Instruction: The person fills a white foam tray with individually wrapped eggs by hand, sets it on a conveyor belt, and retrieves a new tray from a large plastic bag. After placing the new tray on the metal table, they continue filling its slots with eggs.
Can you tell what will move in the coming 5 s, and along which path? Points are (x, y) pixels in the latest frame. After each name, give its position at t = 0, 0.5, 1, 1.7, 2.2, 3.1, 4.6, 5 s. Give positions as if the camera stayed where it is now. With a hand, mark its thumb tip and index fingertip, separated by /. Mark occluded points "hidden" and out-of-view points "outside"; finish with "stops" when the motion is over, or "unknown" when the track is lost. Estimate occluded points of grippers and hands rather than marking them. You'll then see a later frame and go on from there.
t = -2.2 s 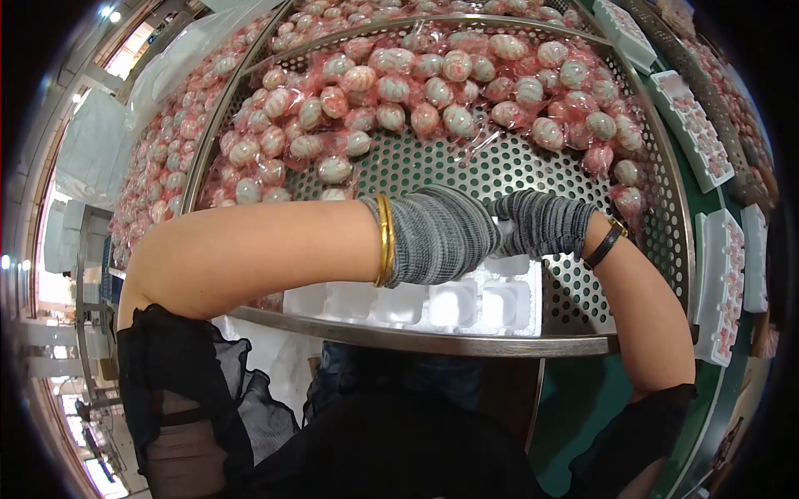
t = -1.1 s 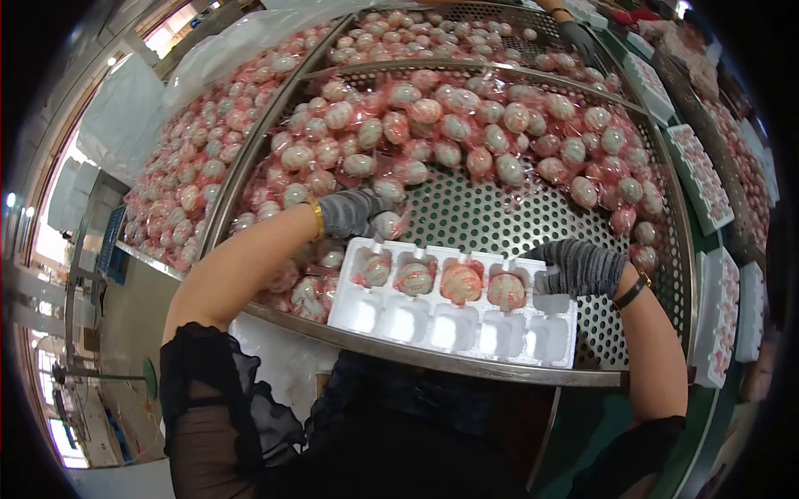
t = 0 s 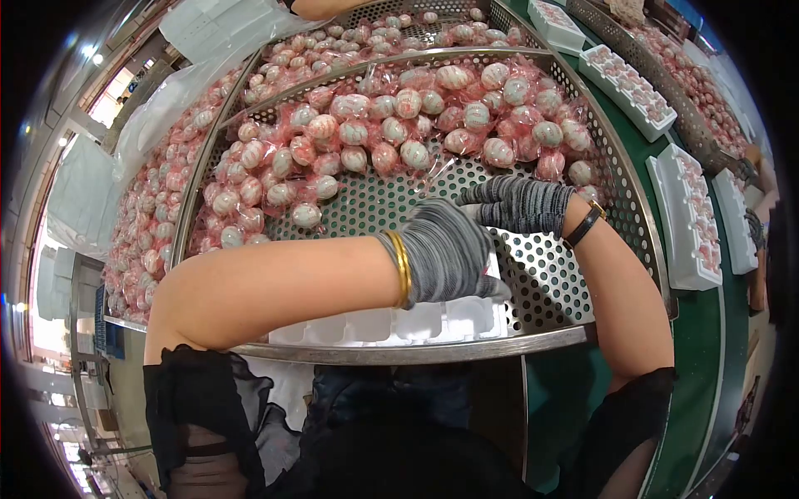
wrapped egg: (443, 260) (463, 283) stops
wrapped egg: (306, 215) (306, 215) (306, 215) (306, 215) (306, 215) (394, 290) (469, 349) (454, 287)
left hand: (496, 287)/(477, 242) (459, 274)/(457, 265) (463, 278)/(458, 268) (457, 279)/(456, 277) (308, 233)/(301, 196) (379, 322)/(405, 267) (469, 341)/(465, 337) (454, 315)/(458, 293)
right hand: (465, 216)/(454, 208) (476, 227)/(460, 217) (466, 233)/(468, 235) (456, 248)/(454, 244) (461, 285)/(458, 244) (450, 277)/(464, 260) (457, 275)/(461, 264) (458, 282)/(463, 264)

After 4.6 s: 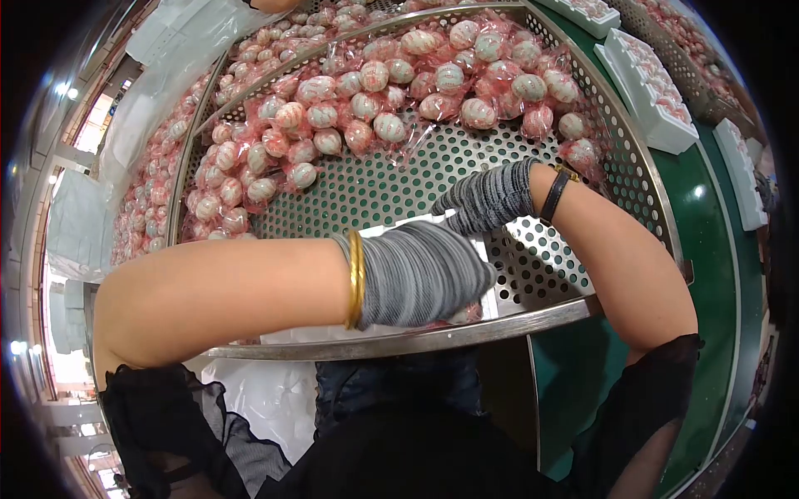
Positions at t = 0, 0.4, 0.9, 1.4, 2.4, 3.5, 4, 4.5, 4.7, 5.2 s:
white foam egg tray: (381, 299) (381, 299) (371, 281) (347, 228) (359, 240) stops
wrapped egg: (464, 312) (437, 244) stops
wrapped egg: (301, 176) (301, 176) (301, 176) (301, 176) (297, 178) (360, 245) (385, 247) (392, 252) (384, 249) (384, 249)
left hand: (462, 302)/(457, 298) (435, 267)/(438, 244) (283, 270)/(273, 240) (273, 215)/(273, 184) (281, 184)/(291, 159) (339, 253)/(354, 212) (378, 247)/(390, 220) (379, 255)/(390, 234) (344, 200)/(355, 186) (311, 182)/(306, 141)
right hand: (442, 234)/(448, 226) (445, 242)/(450, 225) (421, 223)/(441, 208) (401, 209)/(388, 182) (412, 182)/(424, 183) (426, 169)/(429, 159) (427, 170)/(431, 159) (419, 169)/(427, 162) stops

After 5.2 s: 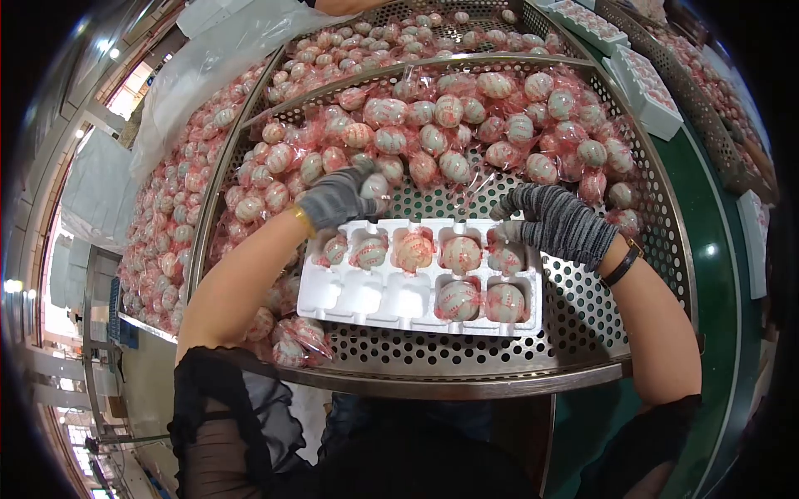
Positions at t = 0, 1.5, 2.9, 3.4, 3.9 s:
wrapped egg: (375, 190) (392, 269) (410, 300) stops
left hand: (376, 208)/(373, 163) (418, 309)/(403, 254) (398, 304)/(410, 284) (405, 297)/(415, 281) (325, 238)/(327, 215)

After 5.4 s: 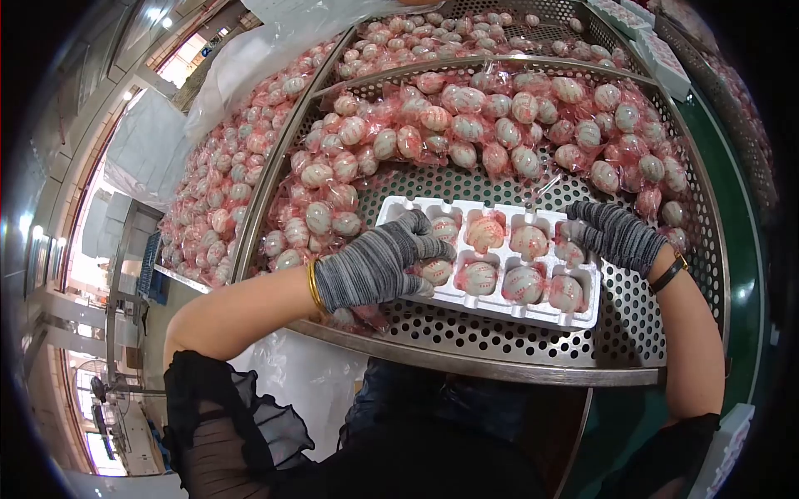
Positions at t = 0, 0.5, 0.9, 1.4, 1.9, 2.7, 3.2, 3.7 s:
wrapped egg: hidden hidden hidden (335, 194) (338, 181) (394, 260) stops
left hand: (426, 293)/(447, 249) (428, 272)/(437, 260) (385, 212)/(391, 199) (331, 205)/(321, 175) (335, 191)/(342, 168) (393, 271)/(399, 236) (393, 275)/(401, 251) (392, 237)/(399, 215)
right hand: (570, 231)/(573, 216) (570, 230)/(574, 218) (568, 227)/(571, 217) (568, 229)/(570, 215) (567, 230)/(571, 217) (568, 230)/(571, 215) (569, 228)/(571, 218) (604, 262)/(606, 265)

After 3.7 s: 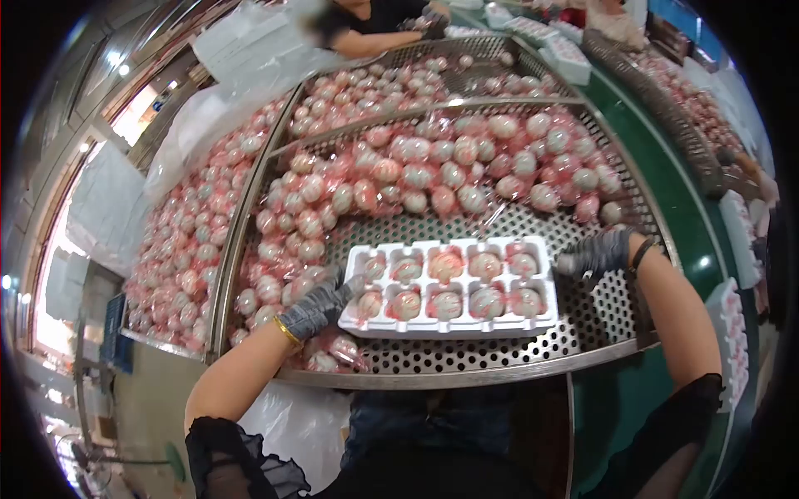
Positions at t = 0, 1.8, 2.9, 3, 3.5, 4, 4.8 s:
large clear plastic bag: (297, 427) (297, 427) (256, 484) (254, 483) (245, 493) (238, 485) (218, 498)
left hand: (363, 282)/(365, 262) (199, 403)/(211, 383) (277, 458)/(277, 461) (274, 458)/(274, 460) (257, 452)/(243, 446) outside outside
right hand: (553, 268)/(556, 272) (685, 375)/(710, 354) (353, 467)/(346, 451) (347, 466)/(340, 452) (294, 492)/(283, 487) (287, 387)/(280, 379) (218, 374)/(226, 371)

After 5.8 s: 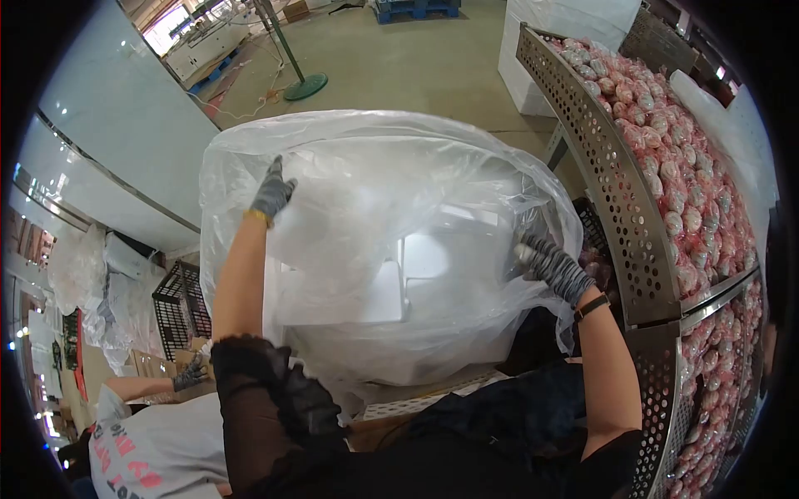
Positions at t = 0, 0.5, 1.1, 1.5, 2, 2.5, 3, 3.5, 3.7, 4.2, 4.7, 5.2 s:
white foam tray with round marks: hidden hidden hidden hidden (355, 256) (359, 261) (378, 292) (469, 354) (556, 431) hidden (660, 493) (650, 497)
large clear plastic bag: (387, 249) (382, 246) (394, 233) (390, 240) (396, 248) (399, 246) (421, 232) (489, 251) stops
left hand: (291, 180)/(275, 154) (316, 213)/(316, 163) (372, 153)/(358, 153) (302, 200)/(289, 196) (296, 206)/(283, 201) (303, 195)/(292, 189) (335, 198)/(329, 189) (380, 225)/(387, 211) (471, 253)/(479, 233) (727, 441)/(720, 440) (692, 446)/(687, 436) (684, 441)/(685, 425)
right hand: (521, 250)/(519, 236) (521, 249)/(527, 221) (511, 301)/(512, 276) (515, 339)/(514, 330) (509, 357)/(510, 347) (478, 347)/(484, 320) (437, 314)/(456, 296) (546, 375)/(534, 354) (611, 472)/(635, 415) unknown

